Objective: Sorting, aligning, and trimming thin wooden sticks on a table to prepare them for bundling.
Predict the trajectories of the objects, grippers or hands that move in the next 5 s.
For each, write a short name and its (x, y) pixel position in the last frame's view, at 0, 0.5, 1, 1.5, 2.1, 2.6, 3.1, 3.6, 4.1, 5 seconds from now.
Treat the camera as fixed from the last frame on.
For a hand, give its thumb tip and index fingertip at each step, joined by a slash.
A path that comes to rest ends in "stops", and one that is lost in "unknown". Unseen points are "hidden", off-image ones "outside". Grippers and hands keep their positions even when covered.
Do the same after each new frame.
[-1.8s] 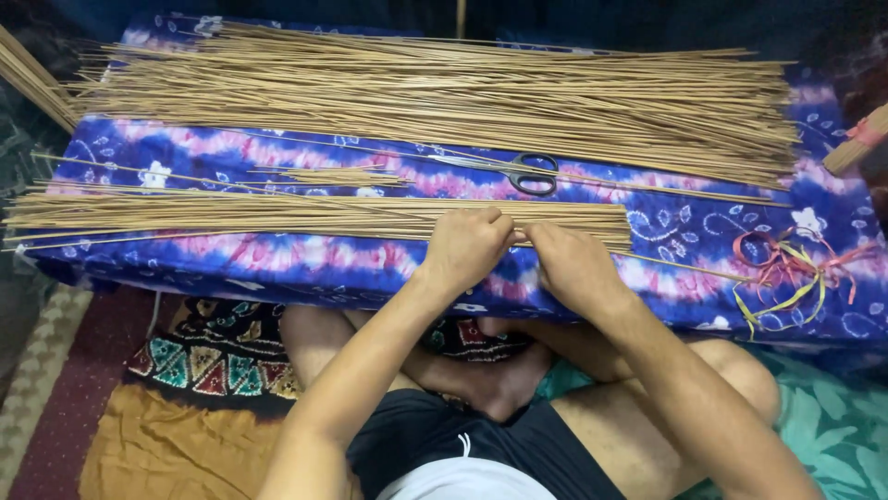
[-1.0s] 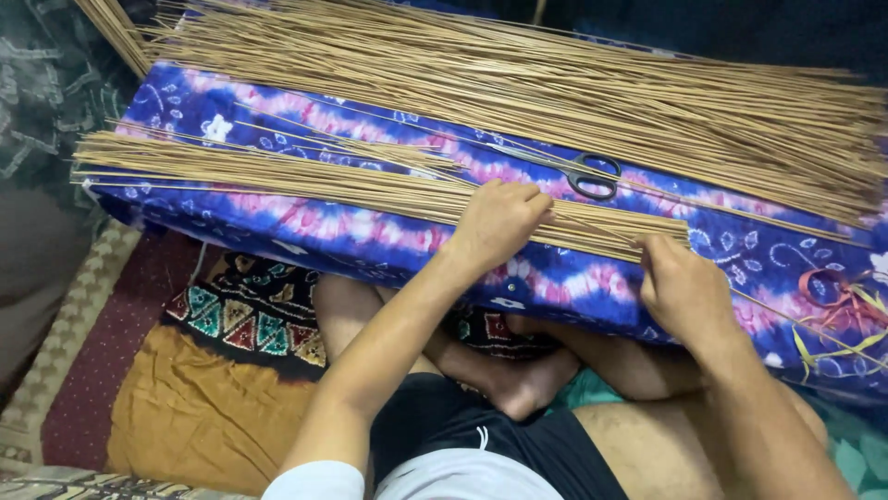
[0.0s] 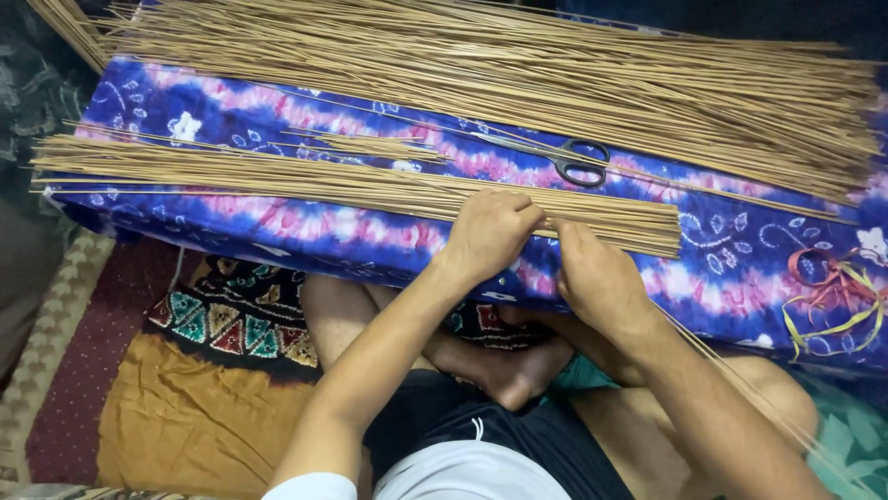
black-handled scissors: (555, 156) (555, 156) (555, 156) (555, 156) (555, 156) (545, 155) (542, 160) (543, 152) (531, 147) (462, 156)
pair of thin wooden sticks: (604, 265) (608, 264) (615, 280) (593, 283) (565, 312) (557, 310) (547, 305) (554, 307) (545, 300) (539, 294)
single thin wooden stick: (576, 161) (576, 161) (576, 161) (576, 161) (564, 155) (559, 141) hidden hidden hidden hidden
left hand: (545, 219)/(531, 221) (512, 207)/(505, 209) (482, 199)/(479, 199) (453, 175)/(444, 158) (428, 173)/(441, 161) (431, 178)/(443, 166) (433, 180)/(445, 166) (434, 180)/(446, 164) (444, 182)/(451, 163) (442, 180)/(454, 165)
right hand: (573, 265)/(559, 234) (586, 266)/(568, 238) (593, 272)/(565, 245) (576, 266)/(548, 250) (611, 182)/(614, 185) (595, 176)/(597, 157) (561, 173)/(584, 170) (568, 173)/(587, 165) (531, 177)/(582, 168) (482, 176)/(525, 160)

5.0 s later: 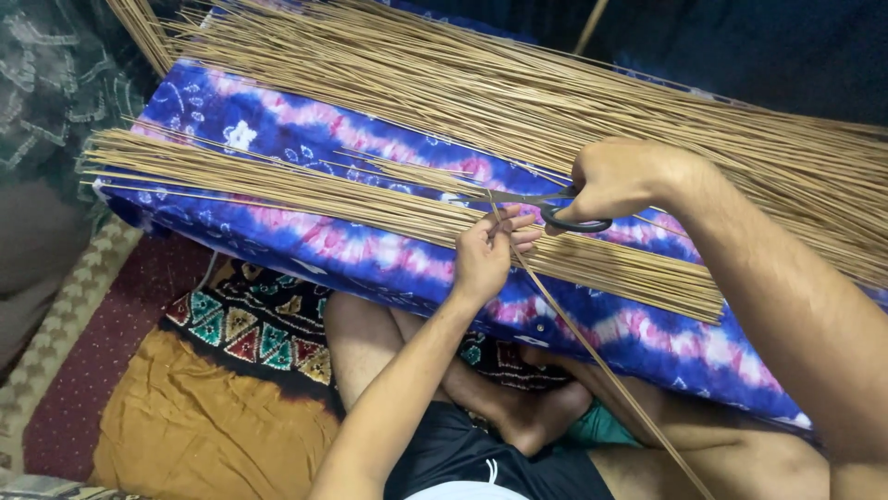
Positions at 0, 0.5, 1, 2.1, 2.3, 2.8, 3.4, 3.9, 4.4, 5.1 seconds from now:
black-handled scissors: (534, 203) (529, 204) (537, 206) (530, 209) (542, 210) (558, 204) (600, 203) (601, 216) (619, 221) (619, 221)
pair of thin wooden sticks: (591, 350) (596, 353) (594, 353) (598, 362) (598, 363) (599, 368) (605, 376) (609, 385) (622, 383) (697, 362)
left hand: (504, 221)/(519, 208) (505, 224)/(520, 208) (507, 226)/(523, 212) (508, 227)/(524, 213) (507, 229)/(524, 215) (509, 228)/(526, 214) (506, 228)/(521, 215) (505, 228)/(520, 215) (506, 218)/(521, 206) (428, 175)/(439, 161)
right hand: (557, 227)/(598, 216) (557, 228)/(597, 218) (564, 238)/(605, 224) (552, 237)/(598, 226) (565, 240)/(606, 231) (576, 231)/(608, 220) (616, 229)/(626, 217) (627, 234)/(634, 220) (565, 300)/(557, 300) (632, 315)/(633, 339)

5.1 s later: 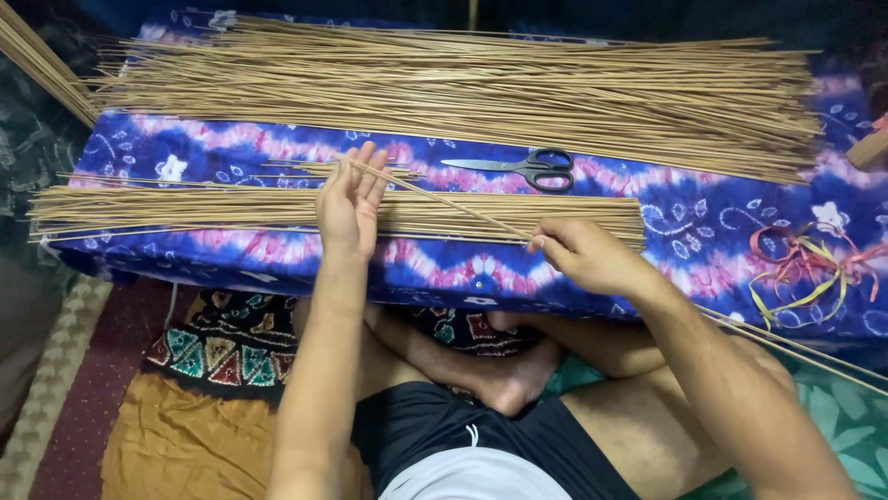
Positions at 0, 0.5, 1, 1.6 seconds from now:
pair of thin wooden sticks: (610, 272) (615, 277) (589, 241) (477, 212)
left hand: (342, 163)/(354, 150) (491, 242)/(492, 237) (434, 226)/(441, 224) (401, 204)/(402, 200)
right hand: (538, 242)/(546, 263) (516, 245)/(518, 253) (561, 236)/(559, 239) (598, 217)/(605, 219)

